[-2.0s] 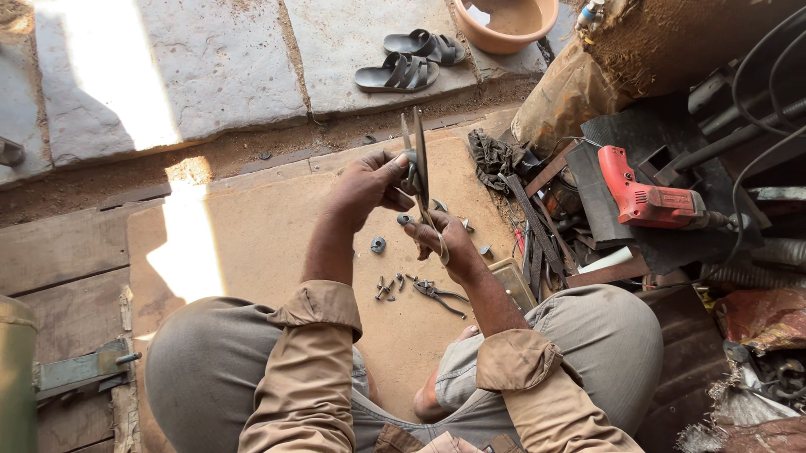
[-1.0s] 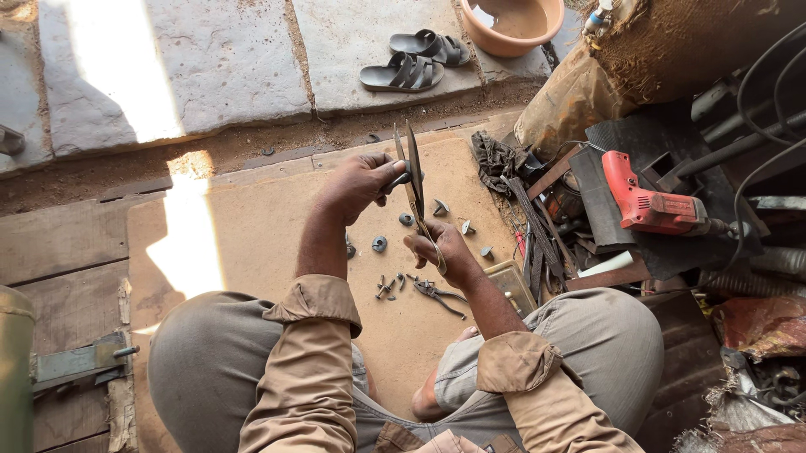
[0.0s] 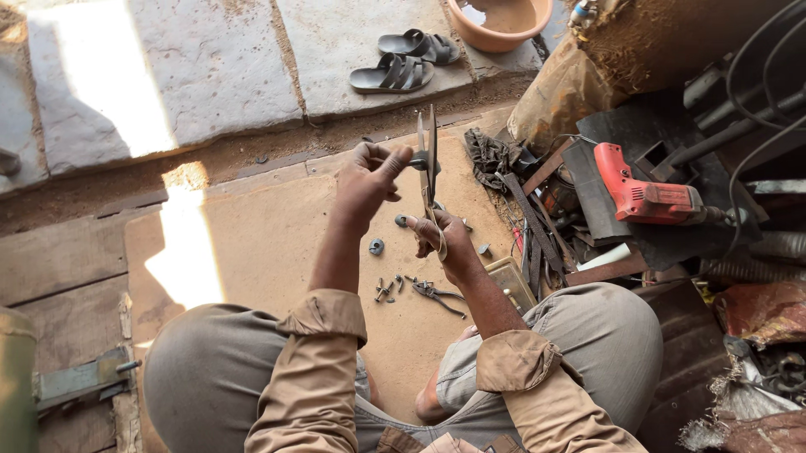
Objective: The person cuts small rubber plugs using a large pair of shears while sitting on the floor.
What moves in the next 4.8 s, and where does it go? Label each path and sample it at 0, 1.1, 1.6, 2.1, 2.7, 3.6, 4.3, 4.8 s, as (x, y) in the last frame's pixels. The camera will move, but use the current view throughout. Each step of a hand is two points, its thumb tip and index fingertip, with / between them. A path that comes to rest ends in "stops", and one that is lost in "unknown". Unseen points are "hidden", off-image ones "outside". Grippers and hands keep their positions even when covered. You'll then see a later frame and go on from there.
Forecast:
large metal shears: (429, 186) (427, 194) (416, 192) (425, 185) (420, 186) (418, 198) stops
small dark rubber plug: (419, 161) (422, 174) (404, 173) (420, 164) (416, 164) (401, 164) (408, 174) (405, 160)
left hand: (405, 150)/(396, 169) (415, 162)/(414, 189) (401, 156)/(404, 174) (417, 153)/(410, 175) (400, 152)/(413, 162) (401, 156)/(404, 175) (409, 168)/(409, 181) (408, 165)/(408, 163)
right hand: (411, 221)/(419, 230) (429, 217)/(410, 233) (410, 235)/(414, 237) (407, 221)/(413, 230) (405, 222)/(409, 231) (408, 232)/(416, 240) stops

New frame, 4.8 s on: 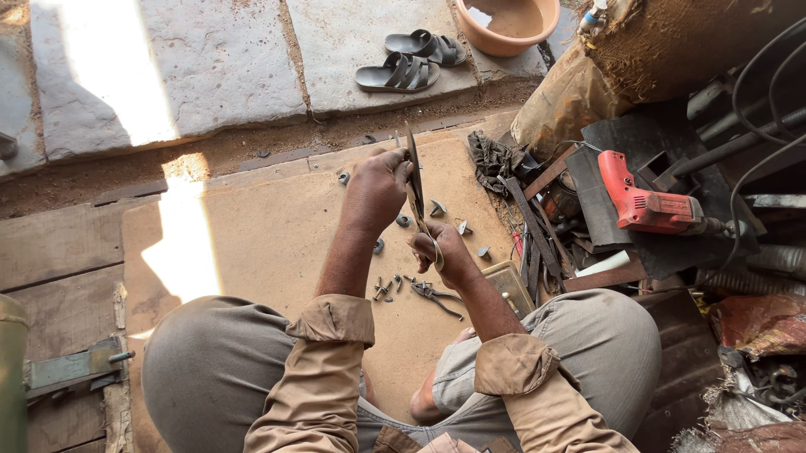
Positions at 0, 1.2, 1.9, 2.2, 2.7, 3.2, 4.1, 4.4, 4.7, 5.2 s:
large metal shears: (417, 199) (422, 190) (426, 196) (419, 189) (416, 193) (414, 191) (500, 158) (505, 152) (495, 155) (473, 163)
small dark rubber plug: (407, 160) (413, 162) (422, 171) (417, 167) (414, 171) (406, 170) (362, 216) stops
wide-flanged gray rubber plug: hidden hidden hidden hidden hidden hidden (437, 221) (437, 221) (432, 219) (414, 207)
left hand: (411, 164)/(410, 162) (412, 174)/(416, 169) (414, 176)/(420, 175) (407, 170)/(409, 168) (407, 173)/(407, 178) (398, 167)/(400, 172) (376, 272)/(372, 269) (425, 257)/(427, 249) (429, 255)/(439, 241) (408, 212)/(406, 209)
right hand: (408, 236)/(415, 241) (415, 228)/(422, 237) (410, 228)/(413, 236) (412, 228)/(416, 233) (404, 232)/(411, 239) (407, 231)/(415, 236) (479, 186)/(484, 196) (484, 177)/(487, 192) (474, 180)/(478, 193) (451, 188)/(458, 200)

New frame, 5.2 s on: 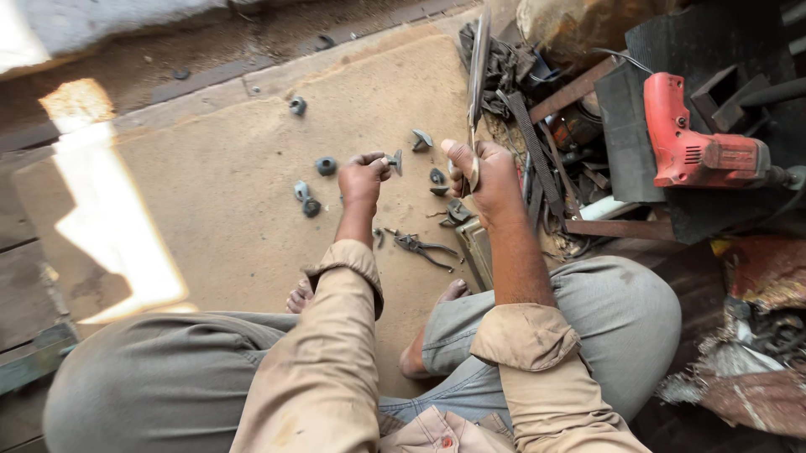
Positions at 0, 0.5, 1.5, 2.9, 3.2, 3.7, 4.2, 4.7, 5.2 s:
large metal shears: (475, 107) (442, 111) (479, 109) (505, 115) (480, 142) (502, 135) (447, 135) (368, 192) (382, 193)
wide-flanged gray rubber plug: (394, 162) (411, 197) (427, 229) (440, 251) (452, 237) (435, 228) (352, 203) (323, 182) (349, 202)
left hand: (386, 155)/(383, 148) (390, 148)/(382, 141) (410, 164)/(404, 169) (403, 185)/(412, 140) (427, 195)/(431, 172) (447, 203)/(422, 154) (340, 155)/(349, 126) (315, 140)/(325, 137) (346, 149)/(362, 155)
right hand: (445, 144)/(453, 159) (414, 164)/(422, 154) (433, 177)/(440, 167) (454, 177)/(451, 172) (464, 164)/(443, 165) (459, 169)/(452, 170) (412, 200)/(422, 179) (371, 239)/(365, 234) (389, 234)/(372, 236)

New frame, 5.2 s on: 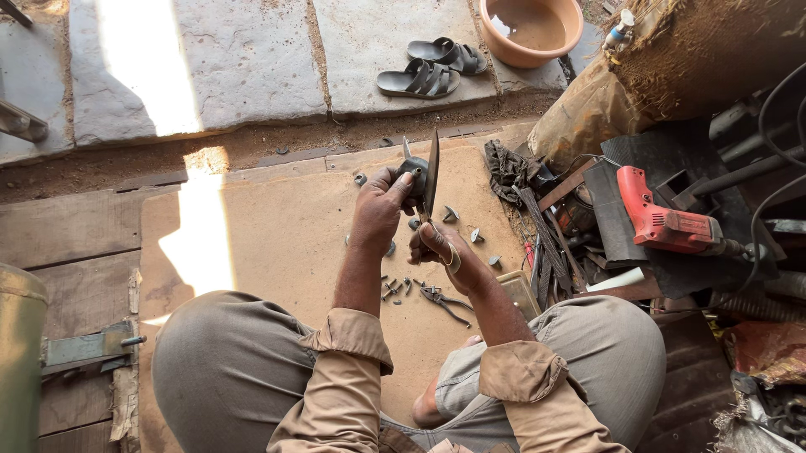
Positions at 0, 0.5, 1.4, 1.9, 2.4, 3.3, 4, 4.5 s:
large metal shears: (426, 208) (426, 206) (411, 205) (414, 208) (419, 212) (404, 211) (426, 205) (420, 191)
wide-flanged gray rubber plug: (413, 175) (411, 173) (396, 179) (403, 180) (411, 187) (395, 190) (419, 182) (414, 169)
left hand: (407, 173)/(415, 181) (406, 172)/(414, 178) (387, 160)/(398, 176) (394, 166)/(405, 183) (405, 172)/(416, 187) (385, 176)/(388, 191) (409, 179)/(416, 188) (407, 160)/(404, 176)
right hand: (429, 230)/(413, 247) (424, 236)/(416, 246) (400, 248)/(409, 254) (405, 244)/(406, 247) (408, 237)/(408, 245) (399, 248)/(407, 254) (423, 230)/(411, 240) (416, 236)/(418, 242)

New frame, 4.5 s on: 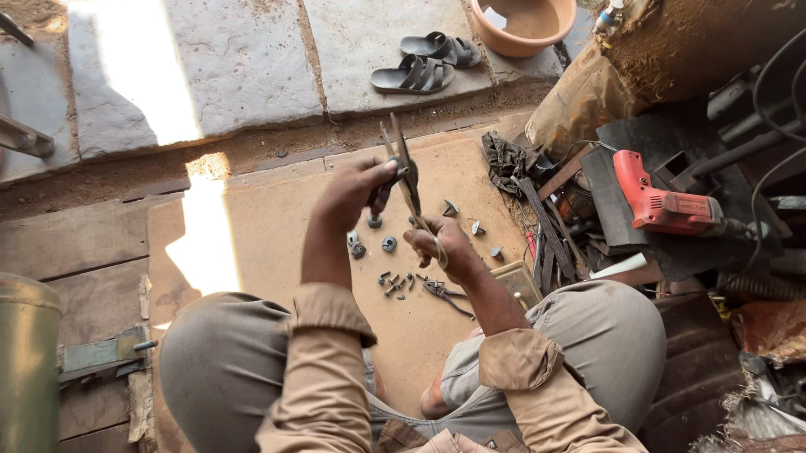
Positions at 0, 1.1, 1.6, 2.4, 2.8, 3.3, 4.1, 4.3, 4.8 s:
wide-flanged gray rubber plug: (402, 171) (397, 184) (408, 171) (395, 183) (394, 178) (421, 162) (418, 175) (414, 176) (413, 169)
left hand: (394, 163)/(393, 179) (388, 172)/(383, 182) (401, 163)/(408, 177) (388, 177)/(386, 185) (387, 171)/(384, 180) (422, 184)/(402, 166) (420, 183)/(415, 184) (413, 184)/(412, 182) (406, 176)/(407, 167)

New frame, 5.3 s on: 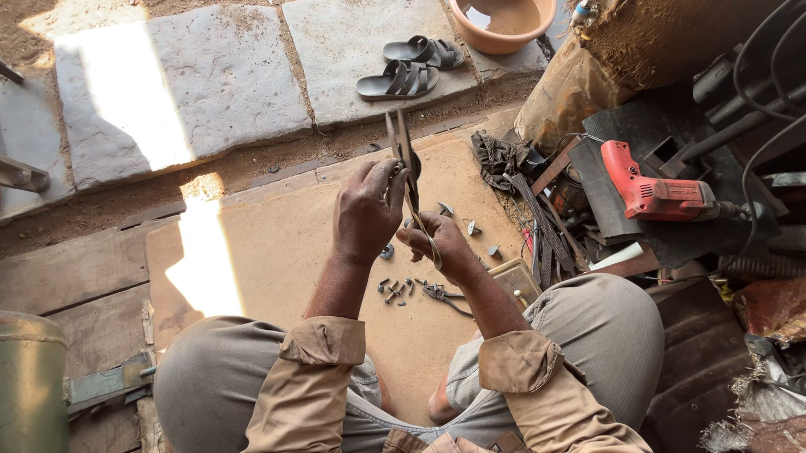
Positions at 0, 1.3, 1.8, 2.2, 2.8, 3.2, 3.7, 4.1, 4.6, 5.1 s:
large metal shears: (411, 189) (423, 177) (476, 168) (495, 169) (497, 160) (488, 154) (456, 159) (425, 217) (411, 215) (413, 214)
wide-flanged gray rubber plug: (404, 166) (411, 199) (411, 199) (411, 199) (411, 199) (411, 199) (411, 199) (411, 199) hidden hidden
dark flanged rubber plug: (460, 235) (460, 235) (460, 235) (460, 235) (461, 232) (459, 223) (403, 176) (368, 169) (389, 181) (388, 182)
left hand: (403, 176)/(396, 165) (345, 162)/(341, 163) (396, 259)/(393, 253) (411, 272)/(410, 267) (461, 267)/(468, 253) (454, 239)/(449, 236) (392, 174)/(394, 183) (359, 173)/(365, 169) (390, 179)/(394, 183) (391, 176)/(395, 179)
right hand: (401, 234)/(407, 237) (421, 218)/(420, 228) (460, 192)/(472, 201) (477, 186)/(485, 198) (482, 180)/(488, 194) (472, 176)/(477, 189) (441, 193)/(447, 204) (422, 247)/(415, 256) (414, 240)/(404, 256) (417, 240)/(412, 254)

